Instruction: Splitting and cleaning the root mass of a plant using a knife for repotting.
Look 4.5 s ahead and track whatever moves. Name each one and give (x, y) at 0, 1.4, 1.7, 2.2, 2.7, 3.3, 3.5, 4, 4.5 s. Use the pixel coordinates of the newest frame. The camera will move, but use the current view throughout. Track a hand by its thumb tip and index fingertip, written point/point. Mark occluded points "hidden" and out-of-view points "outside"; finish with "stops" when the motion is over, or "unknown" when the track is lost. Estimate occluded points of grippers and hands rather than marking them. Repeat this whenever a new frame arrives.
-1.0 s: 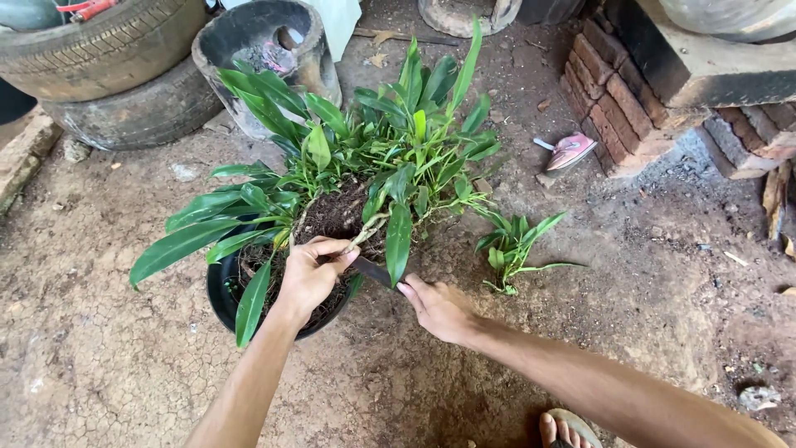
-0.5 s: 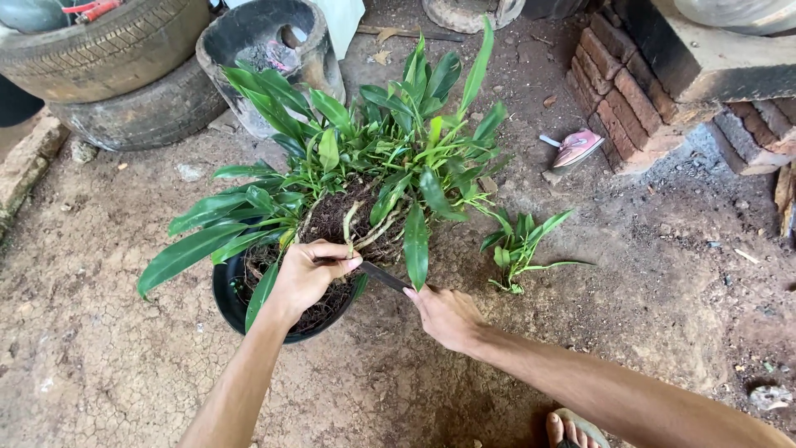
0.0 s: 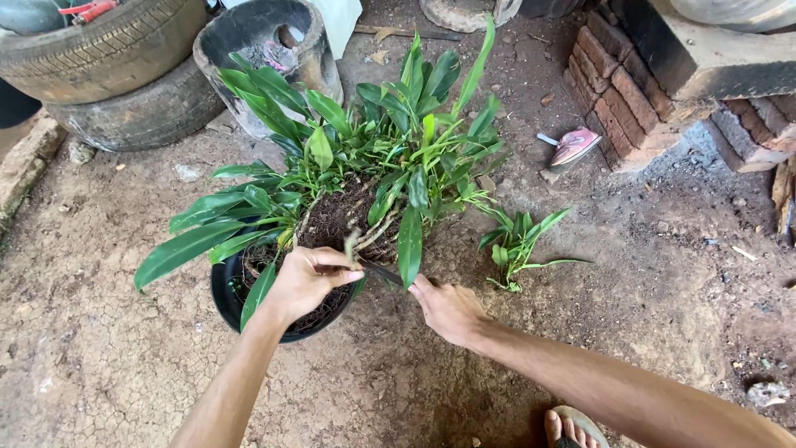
knife with dark blade and wooden handle: (393, 277) (401, 272) (403, 273) (404, 275) (406, 279) (407, 282) (406, 282) (402, 266) (410, 265)
thin pale root piece: (351, 245) (410, 274) (408, 279) (407, 285) (405, 294) (412, 308) (413, 307) (407, 313) (404, 323)
left hand: (358, 277)/(363, 267) (368, 281)/(377, 285) (361, 282)/(371, 288) (363, 287)/(371, 291) (364, 292)/(371, 296) (370, 297)/(375, 300) stops
right hand: (418, 291)/(415, 280) (434, 276)/(422, 268) (437, 278)/(437, 277) (439, 285)/(440, 288) (449, 293)/(441, 290) (457, 298)/(432, 284) (459, 297)/(422, 280) (454, 276)/(440, 258) (455, 273)/(440, 263)

